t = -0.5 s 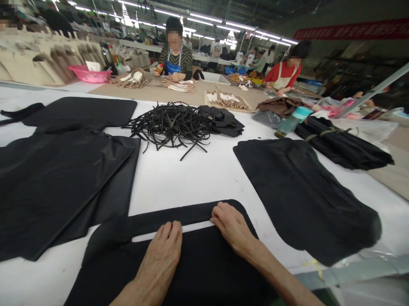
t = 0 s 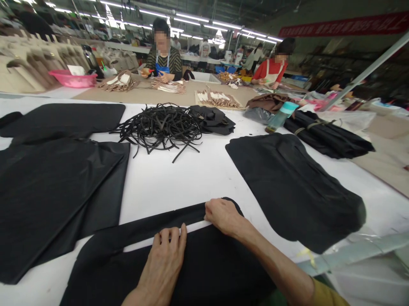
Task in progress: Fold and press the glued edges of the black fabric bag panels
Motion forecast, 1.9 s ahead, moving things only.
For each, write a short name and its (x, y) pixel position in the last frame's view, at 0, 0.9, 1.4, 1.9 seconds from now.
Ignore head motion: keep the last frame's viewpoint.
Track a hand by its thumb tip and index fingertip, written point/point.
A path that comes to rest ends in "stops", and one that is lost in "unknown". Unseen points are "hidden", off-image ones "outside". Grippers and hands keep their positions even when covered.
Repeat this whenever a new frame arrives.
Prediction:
left hand: (171, 244)/(185, 225) (182, 237)/(205, 219) (180, 237)/(202, 220) (143, 251)/(164, 232)
right hand: (211, 215)/(210, 219) (223, 214)/(223, 214) (211, 215)/(215, 218) (225, 211)/(225, 215)

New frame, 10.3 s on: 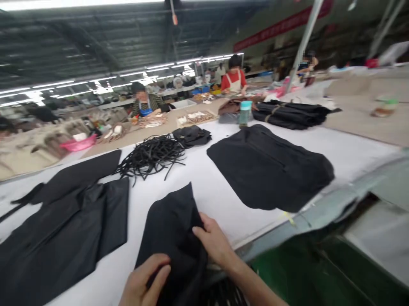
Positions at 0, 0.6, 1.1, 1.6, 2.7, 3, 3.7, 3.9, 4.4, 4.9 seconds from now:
black fabric bag panel with glued slit: (171, 242) (162, 240) (157, 223) (149, 234) (139, 239) (145, 238) (171, 244) (174, 240) (175, 261) (172, 261)
right hand: (195, 231)/(185, 220) (171, 208)/(168, 194) (156, 195)/(156, 184) (157, 208)/(162, 195) (141, 216)/(144, 226) (170, 189)/(177, 198) (223, 188)/(226, 191) (207, 194)/(206, 186) (205, 284)/(184, 251) (214, 266)/(206, 243)

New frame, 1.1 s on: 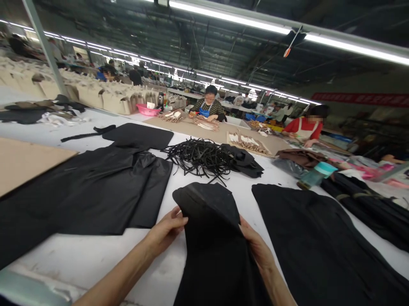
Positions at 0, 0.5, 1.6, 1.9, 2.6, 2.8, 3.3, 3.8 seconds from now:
black fabric bag panel with glued slit: (214, 251) (200, 255) (194, 256) (195, 256) (202, 275) (208, 276) (194, 297) (194, 297)
left hand: (189, 219)/(190, 206) (190, 211)/(196, 220) (193, 224)/(193, 237) (169, 210)/(168, 216) (156, 212)/(155, 204) (182, 232)/(186, 218) outside/(186, 278) outside/(132, 269)
right hand: (235, 225)/(224, 204) (212, 228)/(216, 215) (199, 228)/(197, 241) (235, 219)/(236, 233) (276, 254)/(276, 259) (261, 249)/(260, 237) outside/(211, 296) outside

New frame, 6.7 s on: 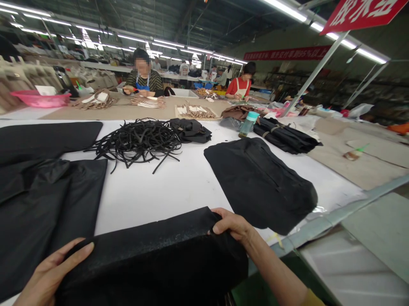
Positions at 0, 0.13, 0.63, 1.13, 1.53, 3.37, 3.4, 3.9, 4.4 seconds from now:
black fabric bag panel with glued slit: (157, 263) (157, 263) (155, 265) (150, 279) (150, 272) (145, 272) (146, 272) (154, 269) (168, 260)
right hand: (217, 235)/(202, 221) (216, 234)/(202, 223) (216, 236)/(203, 231) (200, 220)/(197, 220) (197, 209)/(198, 212) unknown

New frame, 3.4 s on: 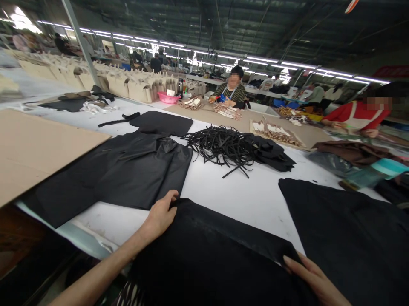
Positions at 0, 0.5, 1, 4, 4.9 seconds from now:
black fabric bag panel with glued slit: (214, 263) (216, 265) (231, 270) hidden (225, 267)
left hand: (178, 209)/(183, 196) (172, 232)/(191, 220) (170, 226)/(188, 220) unknown
right hand: (282, 252)/(271, 243) (275, 251)/(265, 240) (302, 261)/(292, 255) unknown

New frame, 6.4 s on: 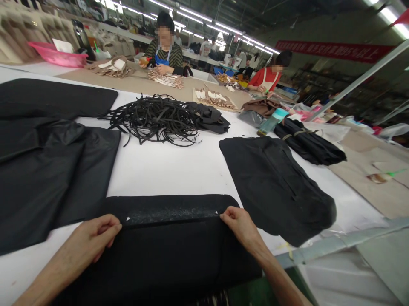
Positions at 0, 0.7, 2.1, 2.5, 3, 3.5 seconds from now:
thin black strip: (171, 223) (173, 222) (177, 221) (177, 220) (180, 222) (182, 219)
left hand: (124, 226)/(114, 240) (122, 223)/(116, 234) (118, 224)/(115, 231) (117, 224)/(114, 229) (117, 246)/(140, 225) (133, 243)/(152, 223)

